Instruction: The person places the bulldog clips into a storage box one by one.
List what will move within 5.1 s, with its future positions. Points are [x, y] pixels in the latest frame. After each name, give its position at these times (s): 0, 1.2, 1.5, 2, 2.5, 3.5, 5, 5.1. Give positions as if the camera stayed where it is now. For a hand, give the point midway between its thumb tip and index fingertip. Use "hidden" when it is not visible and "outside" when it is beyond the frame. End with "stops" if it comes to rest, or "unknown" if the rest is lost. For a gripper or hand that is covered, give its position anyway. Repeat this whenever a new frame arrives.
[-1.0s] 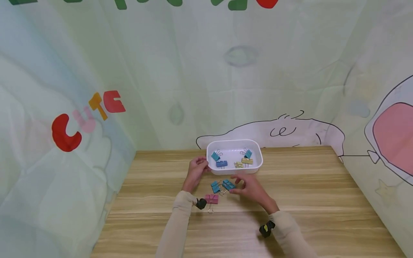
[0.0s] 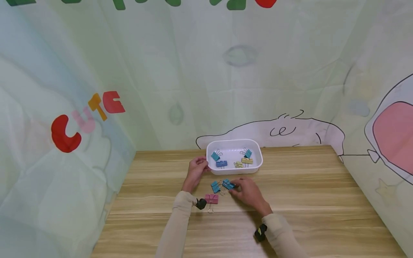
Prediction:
large teal bulldog clip: [228, 185] [231, 188] [231, 187] [232, 182] [233, 175] [230, 152] [228, 164] [228, 164]
right hand: [222, 186] [225, 189] [225, 188] [225, 183] [225, 175] [224, 153] [220, 144] [220, 145]

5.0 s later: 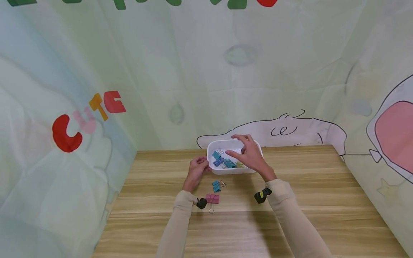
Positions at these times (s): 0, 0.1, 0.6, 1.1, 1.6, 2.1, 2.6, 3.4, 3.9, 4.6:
pink bulldog clip: [212, 199] [212, 199] [212, 199] [212, 199] [212, 199] [212, 199] [213, 199] [215, 201] [217, 192] [224, 166]
right hand: [221, 144] [221, 144] [218, 154] [214, 172] [208, 193] [206, 199] [206, 200] [208, 200] [211, 192] [217, 166]

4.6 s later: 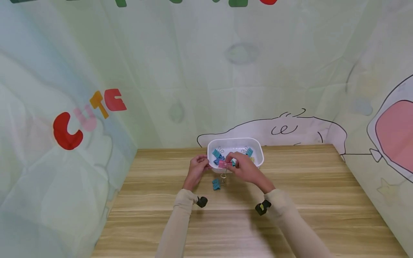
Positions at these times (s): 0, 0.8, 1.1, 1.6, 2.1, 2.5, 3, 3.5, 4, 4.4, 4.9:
pink bulldog clip: [225, 165] [233, 146] [234, 157] stops
right hand: [217, 165] [226, 146] [225, 142] [222, 142] [217, 148] [211, 160] [207, 179] [207, 186] stops

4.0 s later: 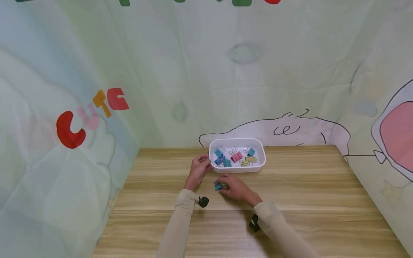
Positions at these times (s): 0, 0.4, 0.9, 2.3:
small teal bulldog clip: [219, 186] [219, 185] [219, 186] [231, 150]
right hand: [209, 187] [210, 187] [210, 187] [222, 151]

